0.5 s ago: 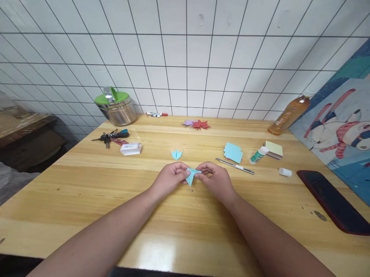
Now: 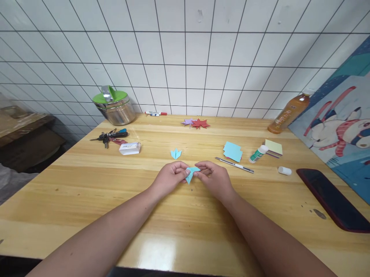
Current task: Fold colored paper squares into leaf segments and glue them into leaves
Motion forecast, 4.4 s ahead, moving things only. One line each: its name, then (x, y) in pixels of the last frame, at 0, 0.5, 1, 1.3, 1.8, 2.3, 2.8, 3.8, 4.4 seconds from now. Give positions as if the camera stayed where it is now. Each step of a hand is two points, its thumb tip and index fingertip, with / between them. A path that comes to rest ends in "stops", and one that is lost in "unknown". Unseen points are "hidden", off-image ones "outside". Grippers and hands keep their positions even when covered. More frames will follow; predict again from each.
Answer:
left hand: (193, 171)/(191, 171) (193, 171)/(192, 171) (193, 171)/(192, 171) (194, 171)/(192, 171) (195, 175)/(194, 171) (195, 179)/(194, 172) (194, 174)/(193, 168) (195, 175)/(192, 163) (195, 177)/(193, 163)

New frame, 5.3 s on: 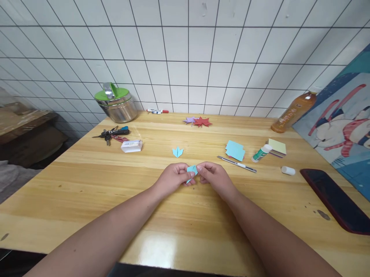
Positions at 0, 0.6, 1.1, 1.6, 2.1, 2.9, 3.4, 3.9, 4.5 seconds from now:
light blue folded paper leaf segment: (192, 172) (193, 169) (197, 170) (194, 164) (192, 168) (191, 168) (192, 168) (192, 170) (196, 173)
left hand: (197, 174)/(193, 177) (198, 174)/(192, 177) (199, 176)/(195, 180) (192, 167)/(193, 168) (194, 169)/(194, 173) (200, 175)/(200, 172) (199, 174)/(201, 172) (198, 174)/(196, 177) (196, 174)/(193, 175)
right hand: (197, 168)/(196, 172) (195, 172)/(195, 168) (201, 164)/(205, 171) (196, 171)/(200, 177) (196, 177)/(191, 166) (197, 172)/(195, 171) (197, 168)/(198, 170) (196, 171)/(197, 173) (196, 175)/(201, 179)

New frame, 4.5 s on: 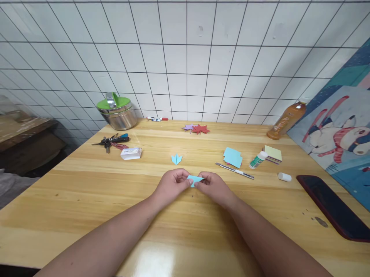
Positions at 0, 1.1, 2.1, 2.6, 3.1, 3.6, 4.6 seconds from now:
light blue folded paper leaf segment: (195, 180) (193, 180) (194, 183) (206, 177) (209, 180) stops
light blue folded paper leaf segment: (176, 159) (176, 159) (176, 159) (177, 157) (187, 167) hidden hidden
green and white glue stick: (258, 160) (258, 160) (258, 160) (258, 160) (257, 160) (196, 173) (207, 166)
left hand: (195, 181)/(192, 182) (195, 185)/(195, 185) (195, 183)/(192, 189) (180, 172)/(181, 159) (184, 174)/(188, 169) (194, 167)/(196, 166) (186, 169)/(189, 164)
right hand: (195, 183)/(200, 186) (193, 182)/(190, 177) (195, 177)/(197, 180) (212, 168)/(210, 168) (249, 157)/(258, 155) (193, 176)/(197, 165) (208, 165)/(208, 162)

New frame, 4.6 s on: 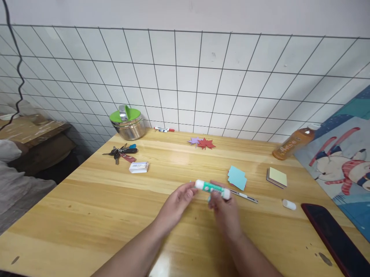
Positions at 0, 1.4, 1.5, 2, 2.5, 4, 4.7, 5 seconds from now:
light blue folded paper leaf segment: hidden (189, 189) (189, 189) (190, 189) hidden (192, 192) (196, 198) (196, 198)
green and white glue stick: (213, 189) (201, 185) (202, 185) (205, 180) (202, 188) (253, 188) (265, 181) (265, 180)
left hand: (193, 193)/(195, 185) (193, 214)/(194, 195) stops
right hand: (214, 190)/(213, 185) (193, 184)/(199, 187) (194, 183)/(199, 186) (198, 178)/(202, 179) (194, 185)/(199, 188) (254, 188)/(252, 184) (258, 181)/(262, 177) (260, 186)/(272, 177)

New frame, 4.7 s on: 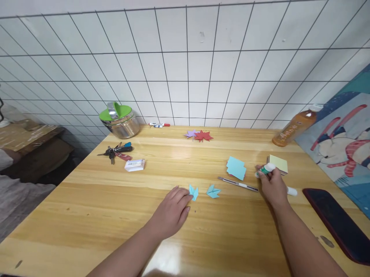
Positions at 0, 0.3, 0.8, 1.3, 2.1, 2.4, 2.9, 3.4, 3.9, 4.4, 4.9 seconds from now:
light blue folded paper leaf segment: (213, 192) (213, 192) (213, 191) (214, 196) (200, 215) (202, 206) (202, 194) (198, 195) stops
left hand: (187, 206)/(195, 198) (187, 208)/(196, 199) (188, 208)/(195, 202) (186, 207)/(189, 209) (199, 208)/(201, 215) (198, 208)/(199, 211) (195, 217)/(198, 199) (191, 212)/(196, 199) (191, 213)/(196, 199) (191, 215)/(196, 199) (194, 217)/(198, 201)
right hand: (258, 170)/(262, 166) (260, 175)/(272, 165) (216, 193)/(221, 190) (220, 195)/(219, 194) (217, 215)/(205, 211) (199, 214)/(198, 208) (200, 193)/(204, 192) (198, 192)/(200, 194) stops

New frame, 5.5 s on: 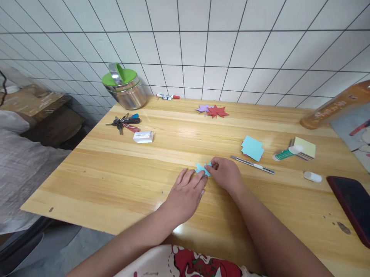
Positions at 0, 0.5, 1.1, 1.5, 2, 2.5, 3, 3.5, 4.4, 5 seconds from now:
light blue folded paper leaf segment: (206, 170) (207, 170) (207, 169) (208, 171) (207, 173) (212, 171) (217, 179) (212, 177) (212, 178) (210, 175)
light blue folded paper leaf segment: (200, 168) (200, 168) (199, 168) (200, 169) (200, 171) (204, 168) (206, 174) (201, 183) stops
left hand: (203, 190)/(210, 178) (203, 190)/(210, 178) (204, 190)/(208, 178) (204, 191)/(208, 178) (203, 190)/(210, 178) (215, 184)/(209, 166) (213, 179)/(212, 183) (197, 178)/(206, 175) (202, 177)/(202, 174) (202, 174)/(199, 179)
right hand: (207, 166)/(212, 171) (207, 166)/(212, 170) (207, 166)/(213, 170) (206, 165)/(214, 170) (207, 166)/(209, 168) (218, 169)/(217, 171) (214, 173)/(214, 175) (216, 193)/(224, 155) (210, 178)/(209, 161) (206, 178)/(208, 159)

